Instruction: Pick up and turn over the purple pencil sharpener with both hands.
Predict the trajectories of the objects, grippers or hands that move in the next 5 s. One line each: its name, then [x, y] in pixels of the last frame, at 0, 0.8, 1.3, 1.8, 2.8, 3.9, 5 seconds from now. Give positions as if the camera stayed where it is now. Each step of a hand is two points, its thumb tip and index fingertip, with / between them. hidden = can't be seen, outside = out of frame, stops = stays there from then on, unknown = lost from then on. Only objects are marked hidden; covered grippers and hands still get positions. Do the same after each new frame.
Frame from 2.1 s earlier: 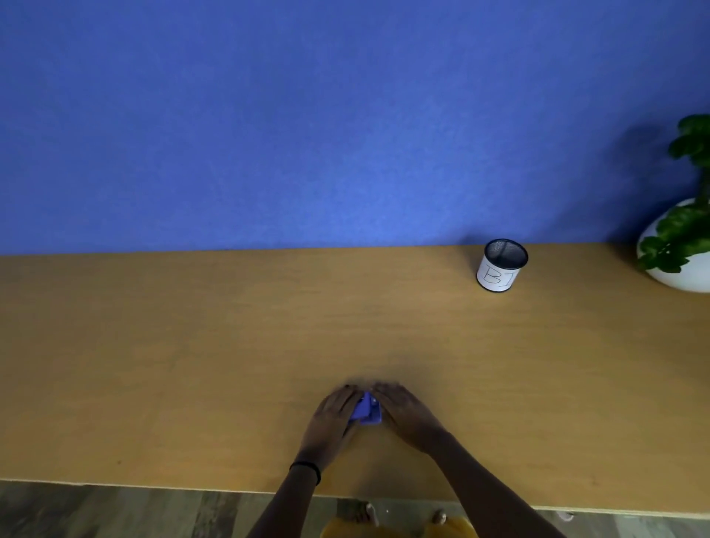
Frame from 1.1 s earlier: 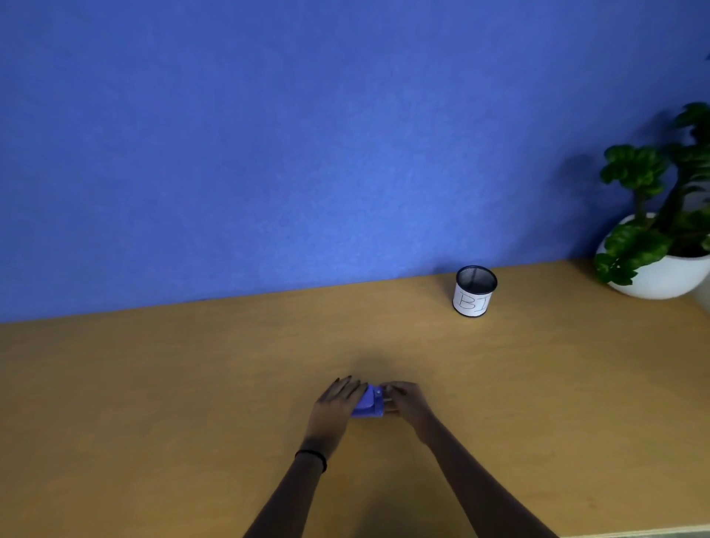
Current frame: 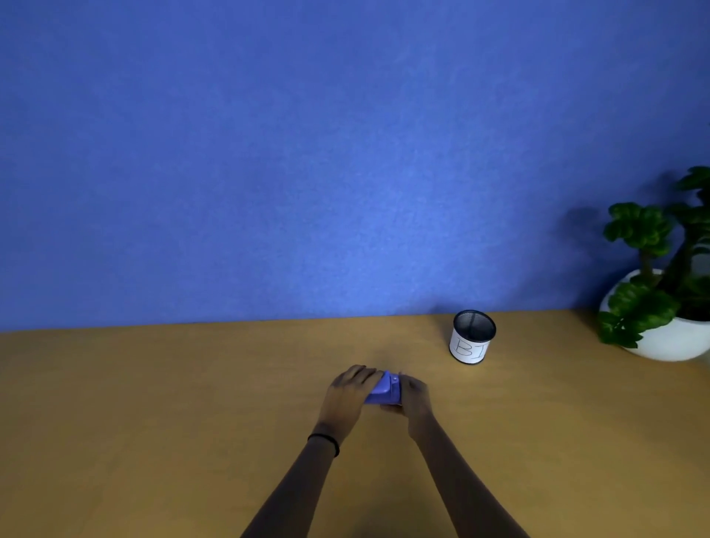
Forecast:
left hand: [366, 415]/[382, 388] [367, 414]/[382, 389] [366, 402]/[380, 377] [366, 387]/[382, 365] [346, 364]/[361, 372] [346, 367]/[359, 376] [361, 384]/[367, 383]
right hand: [401, 372]/[384, 383] [401, 380]/[386, 389] [398, 378]/[380, 381] [402, 378]/[385, 380] [399, 373]/[382, 374] [398, 374]/[382, 374] [416, 374]/[394, 375]

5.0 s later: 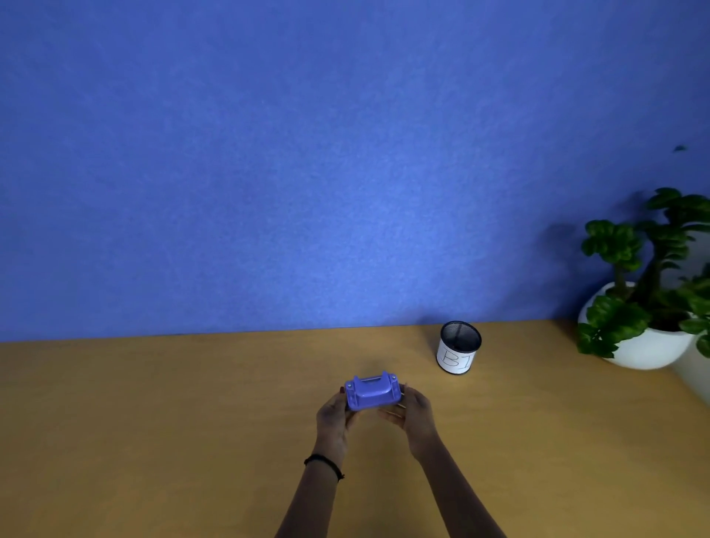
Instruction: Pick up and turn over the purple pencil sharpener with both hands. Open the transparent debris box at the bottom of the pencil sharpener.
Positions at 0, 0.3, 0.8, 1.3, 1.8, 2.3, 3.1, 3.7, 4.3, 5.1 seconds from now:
purple pencil sharpener: [373, 392] [374, 392] [372, 397] [371, 401] [375, 400] [384, 395] [385, 391] [389, 397] [386, 390] [392, 386]
left hand: [351, 397]/[357, 395] [352, 397]/[358, 396] [351, 401]/[357, 399] [353, 405]/[357, 406] [350, 387]/[361, 393] [361, 397]/[369, 402] [351, 380]/[352, 371] [389, 399]/[382, 388] [383, 391]/[377, 380] [384, 387]/[379, 374]

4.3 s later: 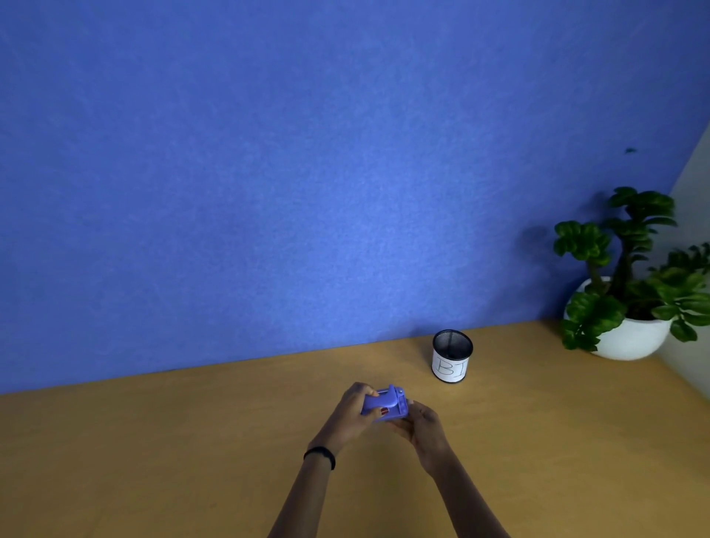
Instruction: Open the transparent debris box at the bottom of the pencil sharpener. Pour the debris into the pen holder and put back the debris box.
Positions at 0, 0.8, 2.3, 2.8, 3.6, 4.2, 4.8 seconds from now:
purple pencil sharpener: [384, 405] [389, 400] [374, 376] [373, 379] [380, 380] [378, 379] [385, 377]
pile of white debris: hidden hidden [469, 350] [455, 343] hidden hidden hidden
left hand: [380, 406]/[374, 395] [381, 401]/[375, 390] [370, 380]/[363, 374] [371, 383]/[365, 378] [379, 384]/[372, 379] stops
right hand: [406, 404]/[386, 406] [411, 405]/[391, 408] [476, 363]/[482, 357] [469, 341]/[471, 342] [468, 349]/[464, 348] [469, 349]/[467, 348] [479, 351]/[484, 341]

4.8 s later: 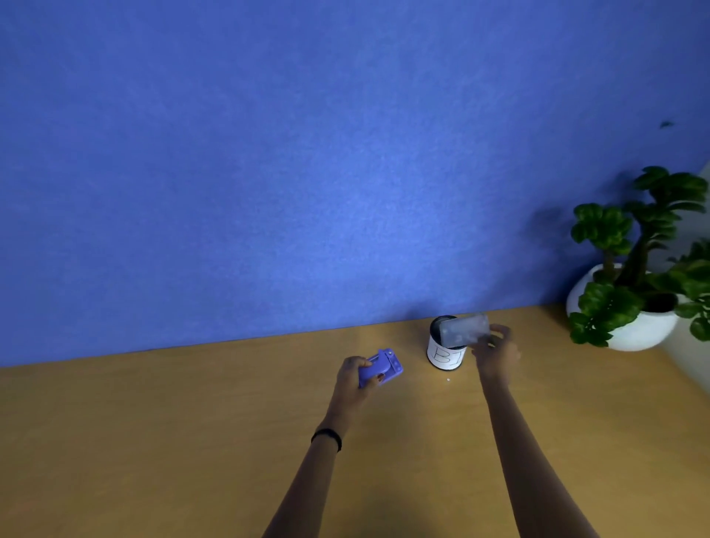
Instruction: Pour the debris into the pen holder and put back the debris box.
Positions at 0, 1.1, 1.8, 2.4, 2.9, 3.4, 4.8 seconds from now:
purple pencil sharpener: [379, 368] [385, 398] [393, 404] [392, 407] [385, 401] [377, 416] [374, 428]
transparent debris box: [464, 331] [396, 414] [403, 417] [399, 420] hidden hidden hidden
left hand: [377, 375]/[368, 367] [380, 400]/[376, 394] [386, 403]/[383, 398] [388, 410]/[383, 401] [381, 405]/[378, 394] [357, 407]/[368, 414] [371, 424]/[361, 410]
right hand: [481, 342]/[486, 331] [400, 412]/[398, 405] [412, 412]/[408, 403] [409, 410]/[401, 404] [407, 400]/[395, 402] [401, 409]/[391, 409] [398, 412]/[391, 417]

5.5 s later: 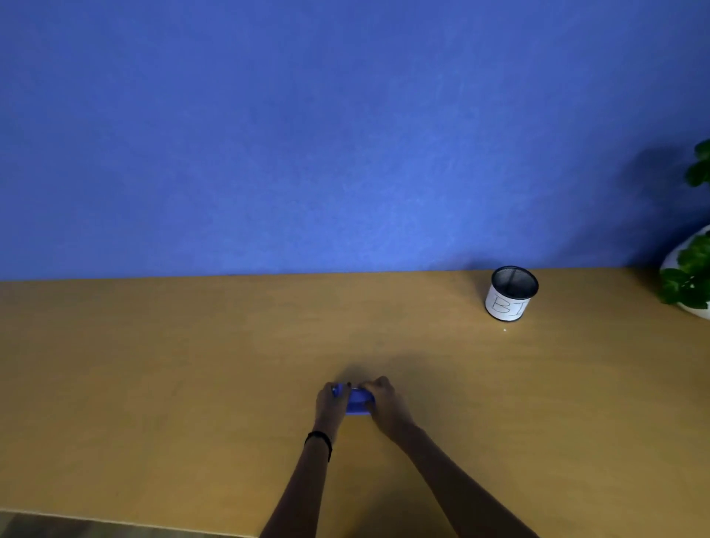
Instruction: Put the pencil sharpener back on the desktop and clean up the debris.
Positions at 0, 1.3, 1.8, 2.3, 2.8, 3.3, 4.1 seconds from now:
purple pencil sharpener: [354, 399] [349, 420] stops
left hand: [349, 384]/[347, 391] [370, 374]/[364, 355] [406, 353]/[399, 326] [405, 354]/[400, 324] [405, 355]/[400, 325] [404, 356]/[401, 326] [400, 359]/[403, 329]
right hand: [371, 401]/[358, 384] [437, 374]/[439, 351] [508, 342]/[505, 334] [507, 330]/[510, 333] [518, 333]/[516, 336] [525, 277]/[524, 278] [523, 290]/[517, 295]

